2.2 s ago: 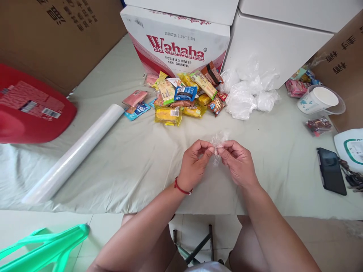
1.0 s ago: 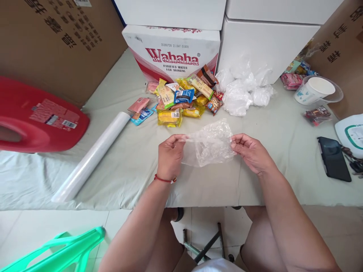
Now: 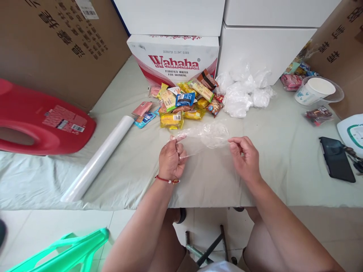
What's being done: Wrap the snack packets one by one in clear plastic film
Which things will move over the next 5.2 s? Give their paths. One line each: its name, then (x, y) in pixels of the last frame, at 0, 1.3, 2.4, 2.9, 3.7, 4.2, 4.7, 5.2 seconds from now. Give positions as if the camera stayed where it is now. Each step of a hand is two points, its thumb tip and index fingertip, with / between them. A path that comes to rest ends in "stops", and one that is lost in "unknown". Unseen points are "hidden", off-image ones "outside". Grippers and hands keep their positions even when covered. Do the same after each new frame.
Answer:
clear plastic film sheet: (206, 138) (213, 142) (210, 155) (209, 157) (198, 153) (202, 145) (208, 145) (206, 146)
left hand: (178, 131)/(185, 136) (199, 141)/(182, 138) (188, 141)/(190, 149) (200, 146)/(200, 149) (172, 141)/(170, 146) (170, 141)/(166, 145) (180, 142)/(175, 146) (184, 144)/(177, 148)
right hand: (232, 143)/(229, 143) (222, 144)/(226, 150) (211, 155)/(213, 158) (206, 164)/(210, 169) (231, 148)/(232, 151) (234, 150)/(237, 148) (248, 138)/(248, 134) (219, 153)/(215, 154)

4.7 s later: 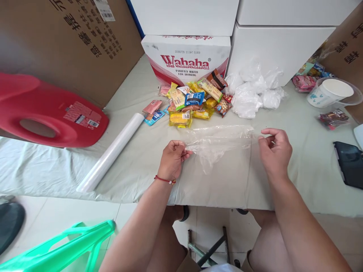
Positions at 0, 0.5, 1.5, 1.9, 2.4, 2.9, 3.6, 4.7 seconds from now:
clear plastic film sheet: (216, 145) (213, 146) (222, 155) (220, 152) (225, 154) (232, 155) (227, 160) (226, 162)
left hand: (189, 140)/(183, 144) (192, 143)/(185, 146) (199, 150)/(191, 150) (198, 155)/(190, 145) (193, 145)/(183, 135) unknown
right hand: (257, 139)/(258, 136) (228, 153)/(223, 154) (269, 136)/(266, 139) (225, 172)/(212, 167) (207, 186)/(196, 173) (207, 174)/(207, 150) (222, 153)/(221, 151) (191, 206)/(183, 191)

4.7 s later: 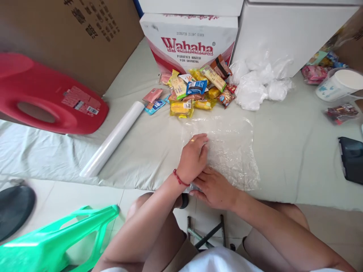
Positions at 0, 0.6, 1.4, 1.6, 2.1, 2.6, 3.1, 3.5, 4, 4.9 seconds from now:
clear plastic film sheet: (227, 153) (228, 143) (221, 147) (221, 146) (213, 144) (207, 151) stops
green-edged cracker packet: (179, 86) (179, 86) (179, 86) (179, 86) (179, 86) (203, 111) (233, 141) (214, 144) (212, 146) (215, 144)
green-edged cracker packet: (214, 78) (214, 78) (214, 78) (214, 78) (214, 78) (214, 78) (214, 78) (214, 78) (214, 78) (221, 73)
left hand: (206, 147)/(212, 143) (211, 144)/(211, 136) (204, 137)/(202, 127) (201, 136)/(197, 125) (203, 135)/(199, 123) (203, 135)/(200, 123) (201, 133)/(202, 123) (196, 127)/(199, 123) (199, 128)/(200, 123) (200, 130)/(200, 122)
right hand: (190, 195)/(183, 181) (211, 171)/(201, 169) (228, 159)/(229, 139) (235, 158)/(238, 139) (224, 106)/(224, 108) unknown

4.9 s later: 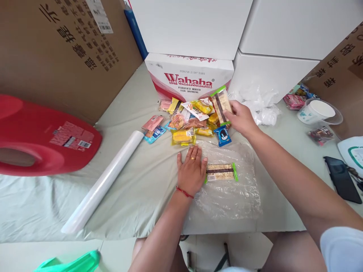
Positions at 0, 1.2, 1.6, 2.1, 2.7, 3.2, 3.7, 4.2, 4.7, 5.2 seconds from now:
clear plastic film sheet: (230, 187) (230, 187) (230, 187) (230, 187) (230, 187) (230, 187) (230, 187) (218, 190) (221, 185) (219, 173)
green-edged cracker packet: (222, 106) (215, 173) (216, 172) (214, 172) (214, 170) (214, 171) (216, 170) (220, 171) stops
left hand: (205, 159)/(202, 149) (197, 156)/(199, 146) (196, 156)/(199, 146) (199, 156)/(199, 147) (196, 155)/(199, 147) (187, 152)/(197, 147) (191, 152)/(199, 151) (204, 163)/(200, 151) (200, 174)/(209, 174) (180, 185)/(194, 182)
right hand: (222, 113)/(220, 106) (213, 183)/(211, 164) (215, 180)/(212, 163) (215, 181)/(212, 163) (214, 180)/(212, 163) (216, 179)/(211, 164) (217, 179)/(215, 162) (232, 220)/(229, 209) (241, 202)/(236, 201) (230, 160)/(231, 163)

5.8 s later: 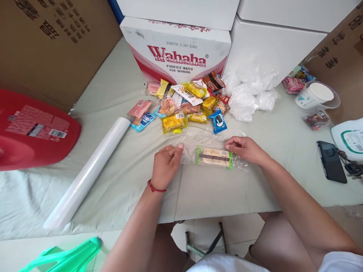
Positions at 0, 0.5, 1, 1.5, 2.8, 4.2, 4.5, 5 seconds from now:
clear plastic film sheet: (211, 151) (212, 151) (215, 148) (215, 149) (211, 159) (216, 165) (218, 166) (224, 162)
green-edged cracker packet: (214, 157) (214, 157) (209, 157) (206, 162) (215, 165) (212, 165) (211, 166) (215, 160)
left hand: (183, 147)/(178, 163) (185, 145)/(178, 138) (177, 160)/(181, 148) (209, 178)/(219, 169) (211, 172)/(215, 162) (184, 149)/(181, 149) (193, 165)/(189, 167) (203, 166)/(207, 158)
right hand: (225, 147)/(226, 150) (237, 141)/(234, 143) (209, 165)/(203, 154) (212, 172)/(204, 154) (220, 157)/(209, 150) (209, 189)/(202, 171) (214, 190)/(206, 183) (214, 184)/(204, 166)

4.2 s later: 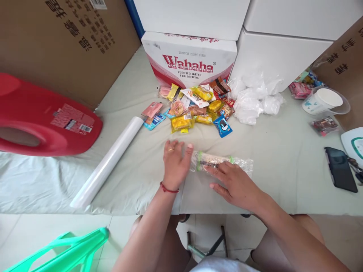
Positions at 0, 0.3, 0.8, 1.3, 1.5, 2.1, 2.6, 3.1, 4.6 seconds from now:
clear plastic film sheet: (218, 162) (220, 163) (227, 160) (226, 169) (227, 169) (228, 156) (232, 152) (227, 156) (308, 109)
green-edged cracker packet: (214, 163) (214, 164) (219, 158) (222, 165) (225, 167) (228, 155) (233, 152) (227, 156) (308, 109)
left hand: (189, 147)/(187, 147) (197, 163)/(193, 164) (206, 163)/(210, 157) (214, 157)/(204, 148) (220, 161)/(210, 158) (236, 169)/(236, 173) (225, 161)/(225, 159) (229, 159)/(223, 153) (216, 156)/(220, 154)
right hand: (211, 185)/(205, 168) (215, 185)/(209, 179) (215, 181)/(207, 164) (238, 174)/(240, 163) (240, 176)/(238, 176) (234, 160)/(230, 159) (237, 152)/(235, 151) (227, 164)/(224, 156) (299, 100)/(293, 107)

